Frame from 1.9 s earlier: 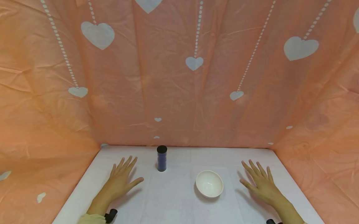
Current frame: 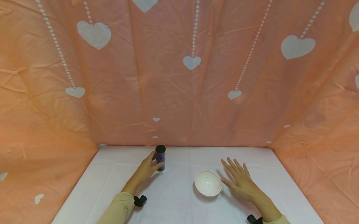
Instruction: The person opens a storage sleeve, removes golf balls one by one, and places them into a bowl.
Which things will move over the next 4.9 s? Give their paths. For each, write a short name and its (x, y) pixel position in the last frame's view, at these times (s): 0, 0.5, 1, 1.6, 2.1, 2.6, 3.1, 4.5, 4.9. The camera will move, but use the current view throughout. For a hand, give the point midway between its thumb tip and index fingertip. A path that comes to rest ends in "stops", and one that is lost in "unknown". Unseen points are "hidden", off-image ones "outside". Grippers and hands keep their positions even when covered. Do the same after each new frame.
clear plastic golf ball sleeve: (160, 162) (161, 162) (160, 162) (165, 165) (171, 170) (176, 176) (179, 178) (180, 182) (180, 182)
black round cap: (160, 149) (161, 149) (162, 151) (172, 155) (181, 164) (187, 171) (190, 175) (192, 178) (193, 179)
blue golf ball: (160, 157) (161, 157) (161, 157) (167, 161) (175, 168) (181, 174) (184, 177) (185, 180) (186, 181)
blue golf ball: (160, 162) (161, 162) (160, 163) (163, 166) (170, 172) (174, 177) (175, 180) (176, 183) (176, 183)
blue golf ball: (161, 169) (161, 168) (160, 169) (159, 170) (164, 175) (168, 180) (170, 182) (170, 185) (170, 185)
left hand: (160, 157) (160, 157) (161, 158) (168, 162) (175, 170) (179, 176) (181, 180) (181, 183) (182, 185)

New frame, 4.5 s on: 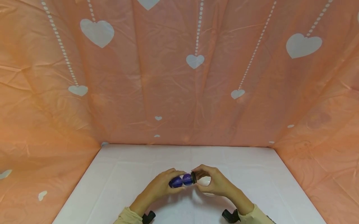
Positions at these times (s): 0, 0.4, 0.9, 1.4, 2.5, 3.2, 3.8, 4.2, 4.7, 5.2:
clear plastic golf ball sleeve: (182, 181) (182, 181) (183, 182) (183, 182) (183, 182) (183, 181) (180, 180) (179, 179) (177, 177) (175, 177)
black round cap: (194, 177) (195, 178) (196, 179) (196, 179) (196, 179) (195, 178) (198, 177) (200, 176) (204, 174) (209, 171)
blue golf ball: (187, 179) (188, 180) (189, 181) (190, 181) (189, 180) (189, 180) (186, 179) (184, 177) (182, 175) (181, 175)
blue golf ball: (178, 182) (178, 182) (179, 183) (180, 183) (179, 183) (179, 183) (175, 181) (174, 180) (173, 178) (171, 178)
blue golf ball: (172, 184) (172, 184) (173, 184) (173, 184) (173, 184) (172, 184) (169, 182) (167, 182) (166, 180) (164, 180)
left hand: (183, 182) (184, 184) (185, 184) (185, 184) (184, 184) (184, 184) (182, 182) (180, 180) (178, 178) (177, 178)
right hand: (191, 180) (193, 181) (194, 182) (195, 182) (195, 182) (194, 182) (197, 180) (198, 178) (200, 176) (207, 173)

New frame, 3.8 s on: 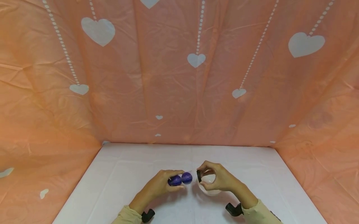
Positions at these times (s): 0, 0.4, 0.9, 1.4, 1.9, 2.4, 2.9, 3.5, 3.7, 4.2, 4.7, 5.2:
black round cap: (199, 176) (201, 175) (204, 173) (210, 171) (220, 168) (228, 168) (231, 172) (232, 175) stops
blue golf ball: (187, 178) (185, 176) (183, 174) (182, 175) (181, 174) (182, 175) stops
right hand: (197, 179) (199, 177) (201, 175) (207, 173) (217, 170) (225, 169) (228, 172) (230, 176) (231, 178) (230, 178) (224, 169) (209, 171)

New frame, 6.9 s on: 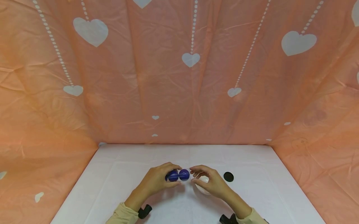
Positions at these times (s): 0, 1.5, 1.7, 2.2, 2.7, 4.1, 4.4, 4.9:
blue golf ball: (184, 175) (184, 175) (184, 175) (186, 175) (189, 175) (191, 175) stops

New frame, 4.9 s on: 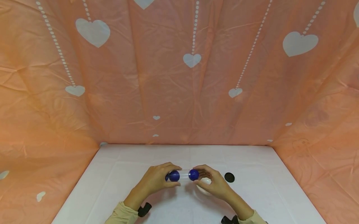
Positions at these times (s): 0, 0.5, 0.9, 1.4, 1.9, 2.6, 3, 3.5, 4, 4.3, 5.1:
blue golf ball: (194, 175) (199, 173) (204, 173) (209, 172) (211, 174) (211, 176) (208, 185) stops
right hand: (192, 176) (197, 174) (202, 174) (207, 174) (209, 175) (209, 178) (210, 177) (206, 175) (201, 175) (197, 176) (193, 176)

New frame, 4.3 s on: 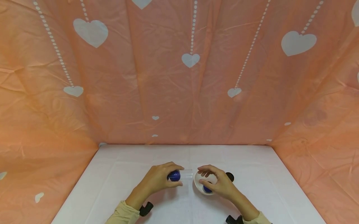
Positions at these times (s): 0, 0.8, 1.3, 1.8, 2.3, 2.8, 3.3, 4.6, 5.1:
blue golf ball: (175, 176) (176, 176) (176, 176) (177, 176) (185, 176) (192, 177) stops
blue golf ball: (168, 177) (170, 177) (170, 177) (170, 177) (174, 177) (181, 177) (181, 177) (179, 177) (175, 176)

